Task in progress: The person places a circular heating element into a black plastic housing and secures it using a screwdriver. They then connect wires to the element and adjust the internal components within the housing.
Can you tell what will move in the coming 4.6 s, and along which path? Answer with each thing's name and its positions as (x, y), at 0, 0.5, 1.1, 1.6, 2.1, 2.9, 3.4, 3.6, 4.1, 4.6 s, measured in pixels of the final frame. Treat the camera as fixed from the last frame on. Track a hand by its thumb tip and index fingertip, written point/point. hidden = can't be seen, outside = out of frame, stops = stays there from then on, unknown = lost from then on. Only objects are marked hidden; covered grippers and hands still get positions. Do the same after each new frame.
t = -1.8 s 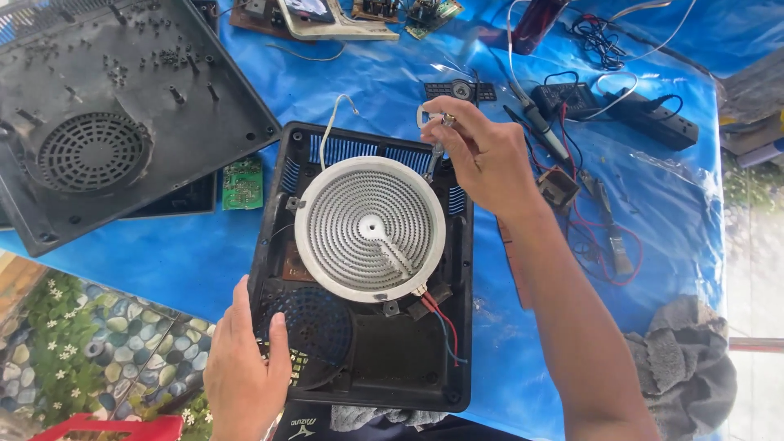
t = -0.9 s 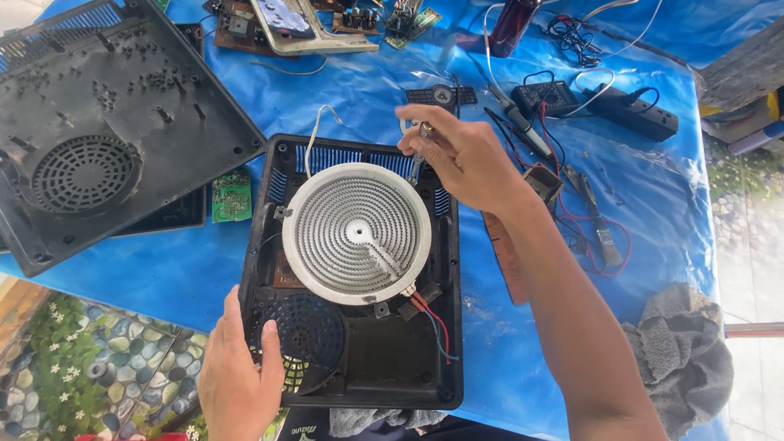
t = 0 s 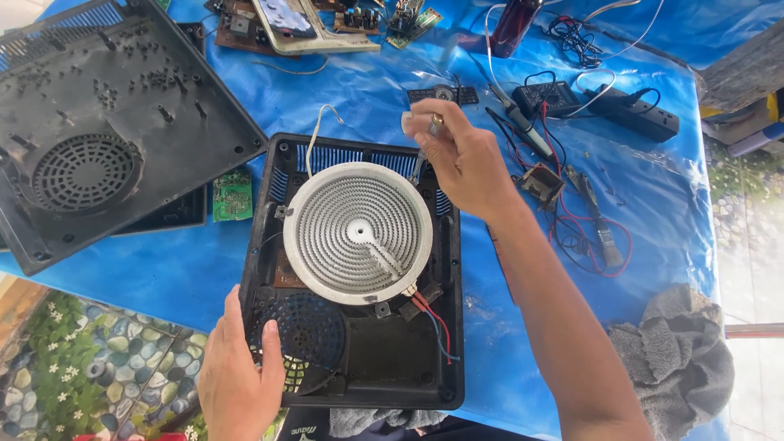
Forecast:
small screwdriver with metal cap: (426, 146) (423, 149) (558, 143) (663, 214) (634, 202) (631, 205) (632, 207) (634, 201) (448, 339) (443, 334)
black plastic housing with round heating element: (354, 274) (354, 276) (352, 271) (351, 273) (361, 281) (369, 288) (368, 285) stops
left hand: (269, 323)/(232, 289) (268, 325)/(232, 289) (239, 335)/(233, 300) (253, 348)/(248, 312) (285, 381)/(248, 341) (292, 397)/(252, 348) (294, 396)/(252, 348) (295, 394)/(255, 347) (295, 401)/(257, 349) (297, 405)/(258, 351)
right hand: (420, 136)/(415, 113) (414, 144)/(407, 122) (565, 121)/(568, 102) (644, 212)/(644, 207) (624, 202)/(624, 196) (614, 205)/(618, 196) (614, 203)/(619, 201) (615, 193)/(618, 193) (418, 334)/(410, 323) (415, 331)/(409, 318)

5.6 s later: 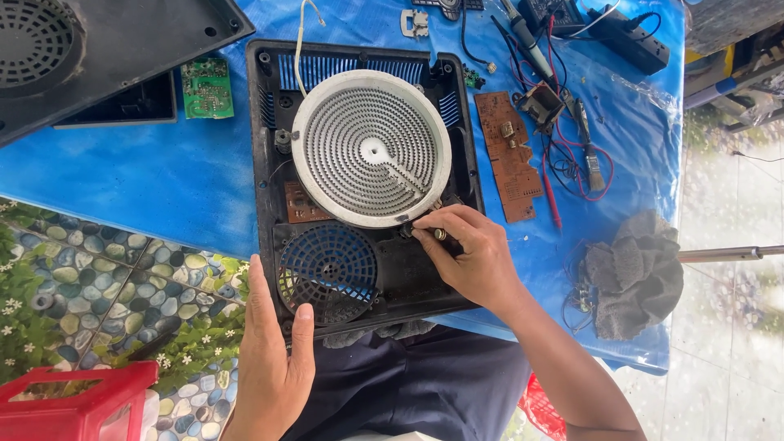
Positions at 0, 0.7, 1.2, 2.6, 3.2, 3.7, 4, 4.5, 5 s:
small screwdriver with metal cap: (445, 238) (521, 212) (483, 218) (460, 223) (447, 218) (448, 214) stops
right hand: (416, 233)/(416, 225) (523, 209)/(507, 197) (475, 215)/(488, 184) (450, 224)/(453, 198) (445, 207)/(445, 187) (453, 204)/(463, 181) (459, 216)/(448, 190) (445, 210)/(432, 187) (441, 211)/(436, 183)

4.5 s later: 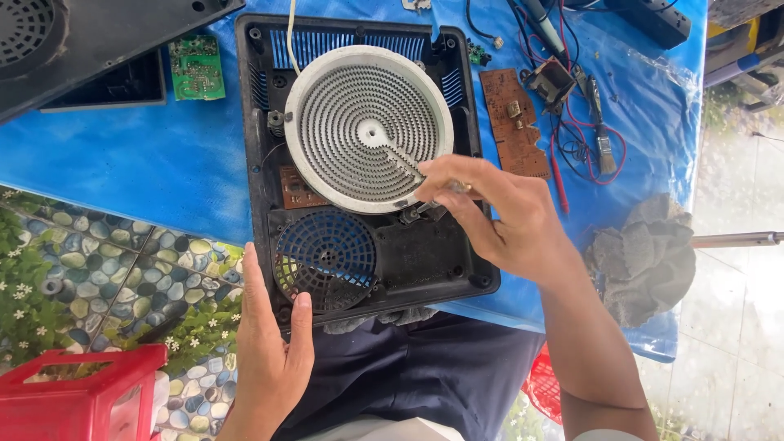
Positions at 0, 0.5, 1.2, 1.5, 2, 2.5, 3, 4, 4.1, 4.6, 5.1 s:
right hand: (441, 194)/(427, 170) (437, 195)/(430, 165) (443, 184)/(439, 160) (449, 172)/(443, 150) (440, 185)/(440, 158) (450, 182)/(442, 163) (451, 180)/(448, 162) (459, 185)/(454, 179) (455, 194)/(451, 177) (449, 200)/(442, 169) (446, 198)/(438, 175)

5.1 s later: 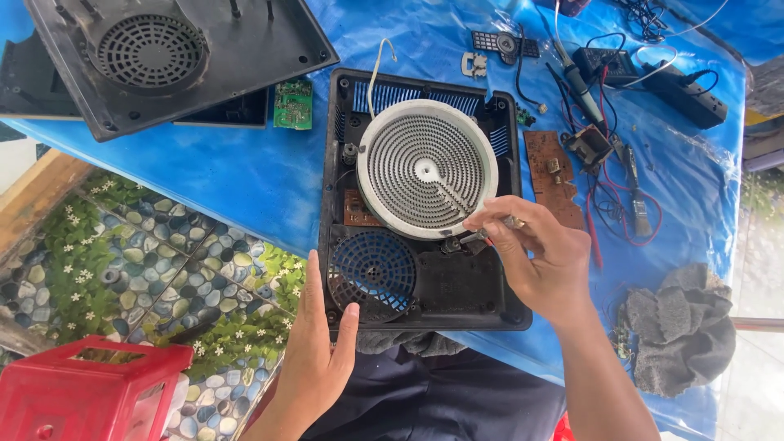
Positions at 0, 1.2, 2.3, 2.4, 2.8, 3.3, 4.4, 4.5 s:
right hand: (493, 228)/(488, 207) (499, 225)/(502, 178) (489, 234)/(480, 196) (495, 237)/(479, 199) (497, 223)/(490, 191) (500, 222)/(493, 195) (492, 236)/(498, 188) (493, 234)/(503, 188)

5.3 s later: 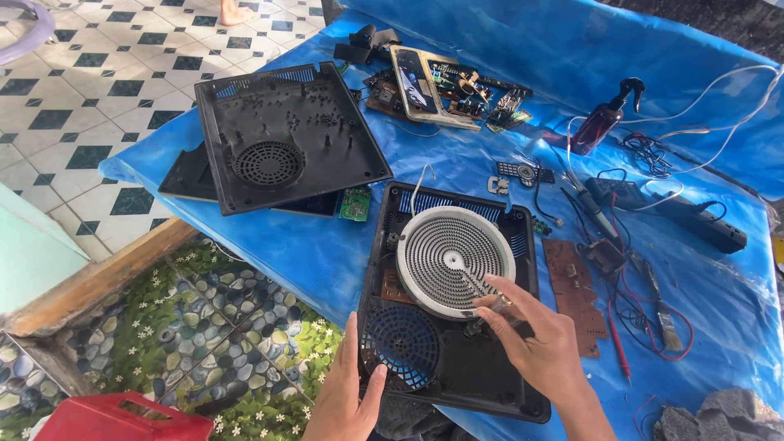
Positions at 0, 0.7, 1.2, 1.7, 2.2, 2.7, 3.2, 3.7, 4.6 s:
small screwdriver with metal cap: (494, 307) (502, 306) (534, 312) (548, 311) (572, 316) (721, 317) (720, 314) (680, 282) (440, 235)
black plastic housing with round heating element: (454, 300) (454, 299) (451, 297) (450, 296) (460, 306) (442, 304) (424, 307) (446, 305) (452, 294)
left hand: (385, 361)/(352, 311) (385, 360)/(351, 311) (379, 358)/(354, 312) (365, 349)/(362, 318) (386, 380)/(373, 340) (375, 379)/(355, 356) (363, 377)/(339, 357) (375, 386)/(354, 355) (384, 377)/(370, 344)
right hand: (485, 319)/(489, 279) (498, 314)/(497, 267) (545, 299)/(558, 260) (522, 306)/(539, 295) (549, 312)/(548, 306) (702, 309)/(700, 308) (701, 307)/(699, 305) (673, 279)/(673, 275) (420, 244)/(414, 243)

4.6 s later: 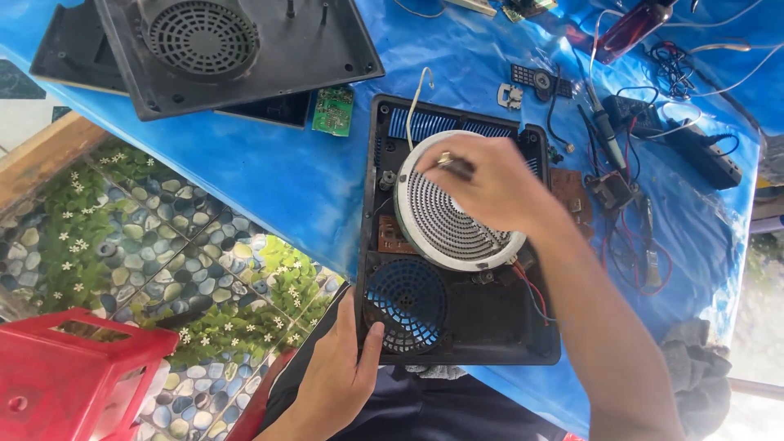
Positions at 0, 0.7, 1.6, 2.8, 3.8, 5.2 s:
small screwdriver with metal cap: (456, 165) (397, 159) (389, 168) (395, 177) hidden hidden
right hand: (429, 175)/(420, 173) (393, 170)/(386, 169) (401, 170)/(400, 180) (379, 177)/(391, 167) (389, 221)/(387, 220) (418, 238)/(384, 221)

